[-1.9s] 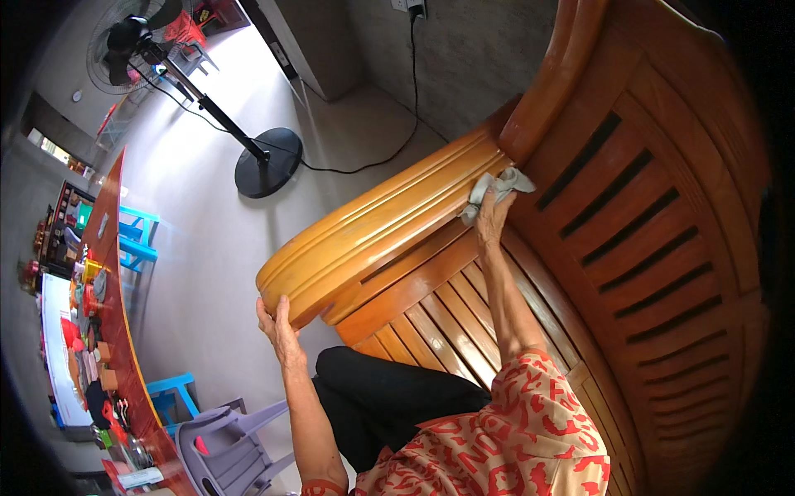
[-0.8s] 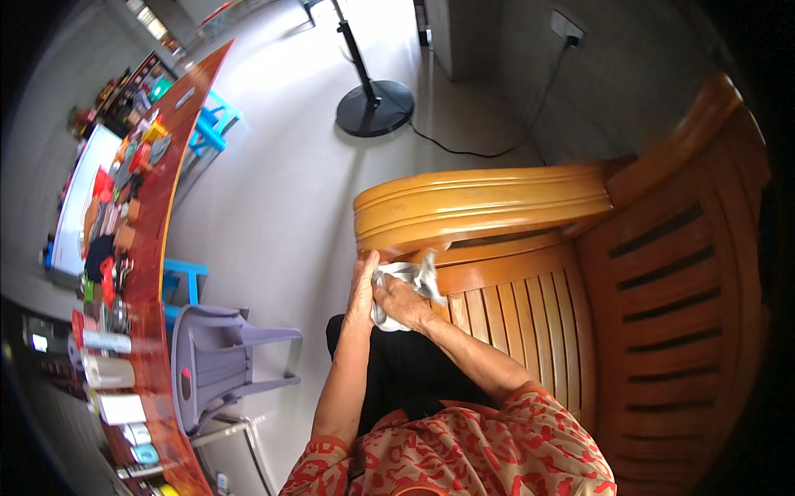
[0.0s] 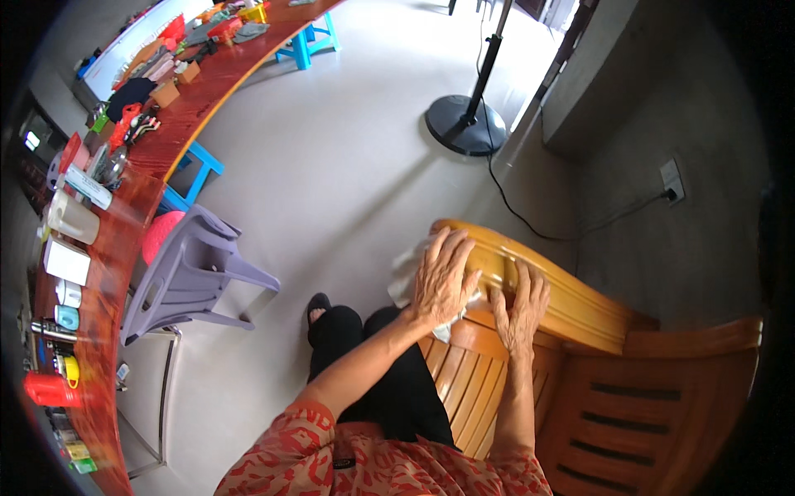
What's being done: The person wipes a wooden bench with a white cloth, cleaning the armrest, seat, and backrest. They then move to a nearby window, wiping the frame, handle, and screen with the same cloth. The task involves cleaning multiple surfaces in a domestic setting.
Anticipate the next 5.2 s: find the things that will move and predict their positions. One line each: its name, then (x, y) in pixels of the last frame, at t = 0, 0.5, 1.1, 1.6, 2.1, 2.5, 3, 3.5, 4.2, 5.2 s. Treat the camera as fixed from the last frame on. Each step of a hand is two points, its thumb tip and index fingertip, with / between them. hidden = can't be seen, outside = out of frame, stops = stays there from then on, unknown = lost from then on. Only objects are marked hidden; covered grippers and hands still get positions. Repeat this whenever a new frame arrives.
white cloth: (422, 285) (440, 267) (426, 244) (453, 253) (422, 234) (411, 249) (417, 295) (407, 268) (421, 295) (440, 338)
left hand: (476, 271)/(470, 242) (454, 223)/(430, 208) (430, 224)/(403, 190) (461, 255)/(458, 224) (429, 213)/(437, 211) (415, 226)/(426, 224) (411, 278)/(407, 263) (418, 245)/(424, 224) (453, 271)/(454, 253) (439, 294)/(439, 283)

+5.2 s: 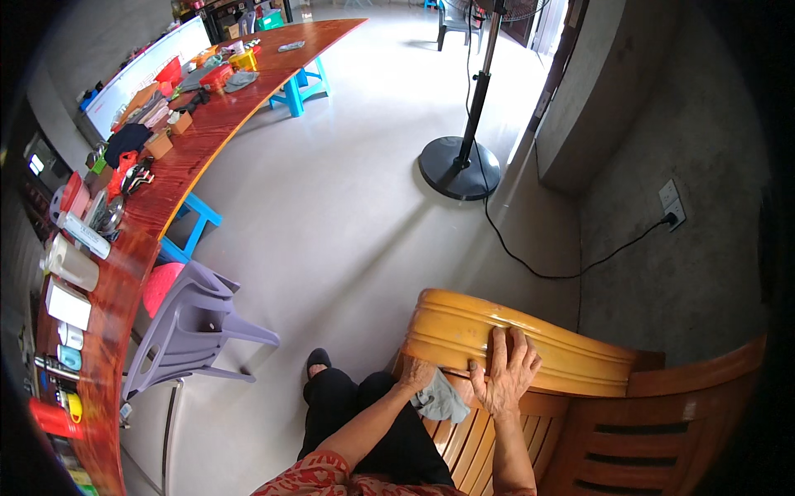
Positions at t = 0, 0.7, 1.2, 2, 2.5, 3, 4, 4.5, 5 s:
white cloth: (439, 397) (438, 385) (450, 389) (508, 357) (482, 326) (422, 279) (471, 325) (410, 310) (428, 327)
left hand: (437, 353)/(436, 342) (426, 335)/(417, 325) (439, 366)/(445, 350) (421, 367)/(426, 341) (444, 351)/(421, 311) (396, 328)/(379, 305) (470, 346)/(466, 328) (410, 291)/(413, 286) (448, 355)/(433, 324)
right hand: (473, 361)/(500, 329) (475, 360)/(502, 328) (475, 355)/(501, 325) (495, 356)/(526, 345) (460, 358)/(460, 326) (399, 331)/(395, 313) (488, 359)/(501, 323) stops

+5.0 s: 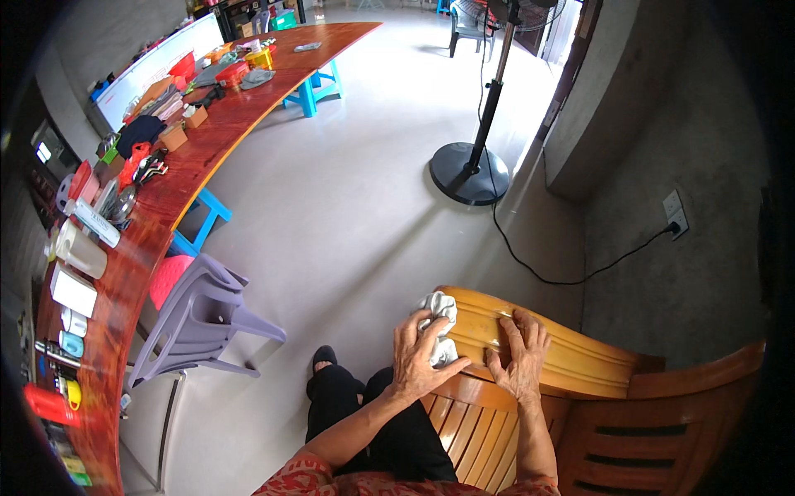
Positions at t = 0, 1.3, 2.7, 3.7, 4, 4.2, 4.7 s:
white cloth: (440, 322) (446, 383) (467, 390) (547, 406) (504, 388) (475, 391) (514, 413)
left hand: (458, 350)/(445, 319) (460, 342)/(453, 326) (424, 375)/(410, 355) (490, 343)/(492, 317) stops
right hand: (491, 352)/(506, 321) (495, 352)/(511, 319) (433, 391)/(445, 371) (538, 398)/(552, 390) (494, 388)/(500, 373) (459, 401)/(464, 384) (502, 428)/(515, 409)

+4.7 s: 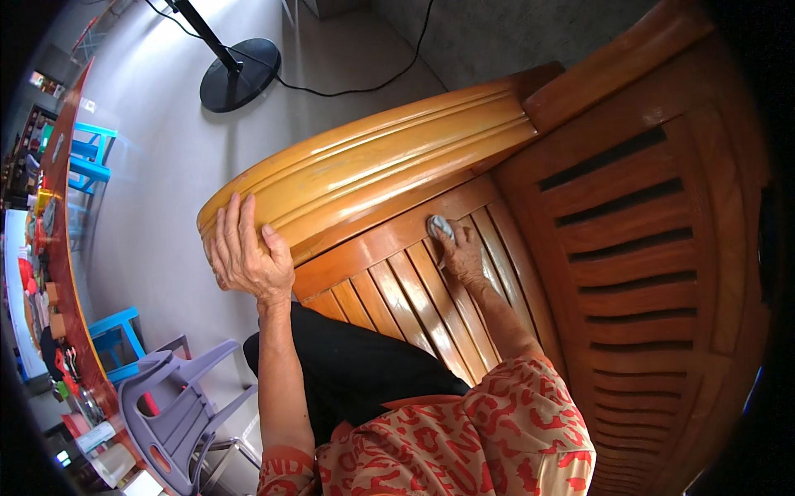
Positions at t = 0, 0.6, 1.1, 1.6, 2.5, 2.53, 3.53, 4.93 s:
white cloth: (441, 229) (440, 223) (344, 258) (345, 256) (429, 213) (425, 209) (533, 311) (464, 201)
left hand: (264, 223)/(249, 196) (269, 222)/(243, 197) (276, 287)/(271, 278) (332, 303)/(307, 274) (379, 315)/(362, 262) (379, 315)/(362, 262) unknown
right hand: (445, 251)/(436, 226) (435, 236)/(436, 212) (349, 285)/(326, 264) (351, 281)/(334, 264) (415, 236)/(418, 204) (416, 232)/(417, 203) (516, 307)/(542, 301) (448, 215)/(446, 193)

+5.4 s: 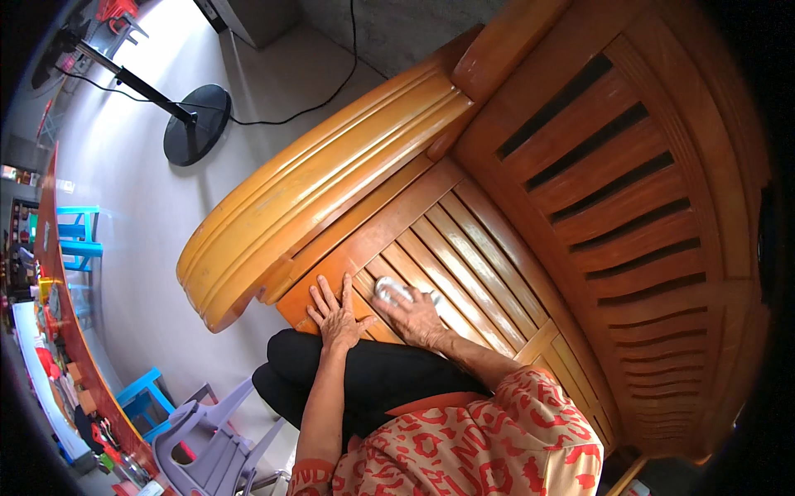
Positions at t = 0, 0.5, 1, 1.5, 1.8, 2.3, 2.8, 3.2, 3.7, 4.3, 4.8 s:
white cloth: (395, 293) (419, 239) (646, 35) (561, 60) (587, 54) (641, 7) (568, 63) hidden outside (501, 41) outside
left hand: (373, 321)/(343, 274) (364, 313)/(355, 288) (368, 199)/(348, 136) (376, 190)/(372, 138) (377, 189)/(376, 138) (375, 194)/(370, 144) (380, 187)/(374, 139) stops
right hand: (396, 314)/(378, 296) (420, 251)/(410, 233) (628, 59)/(656, 38) (552, 65)/(555, 41) (575, 59)/(578, 34) (632, 12)/outside (558, 70)/(553, 47) unknown

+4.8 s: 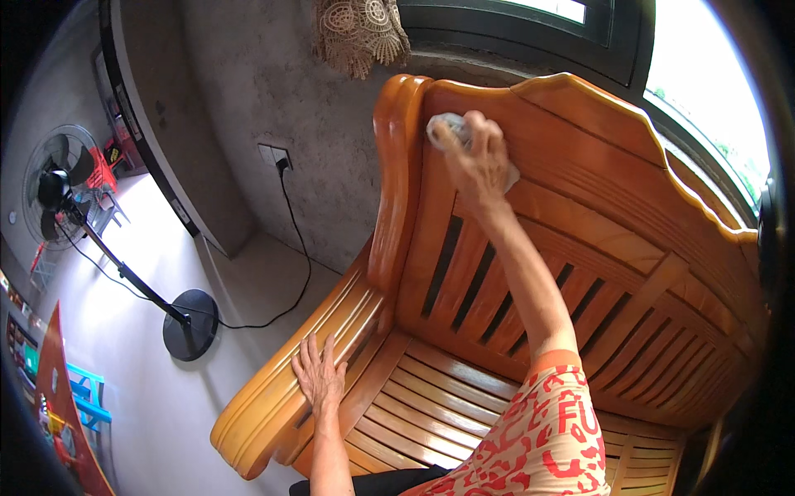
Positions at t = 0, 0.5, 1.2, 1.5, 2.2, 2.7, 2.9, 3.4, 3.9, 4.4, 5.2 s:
white cloth: (457, 136) (480, 207) (482, 170) (550, 204) (621, 209) (501, 116) (582, 126) (602, 153) (482, 92) (485, 125) (602, 181)
right hand: (451, 152)/(438, 134) (485, 221)/(476, 199) (483, 179)/(476, 157) (551, 210)/(556, 191) (616, 207)/(631, 195) (499, 121)/(491, 98) (582, 132)/(586, 113) (604, 148)/(613, 146) (459, 84)/(454, 67) (485, 140)/(475, 116) (604, 183)/(607, 176)

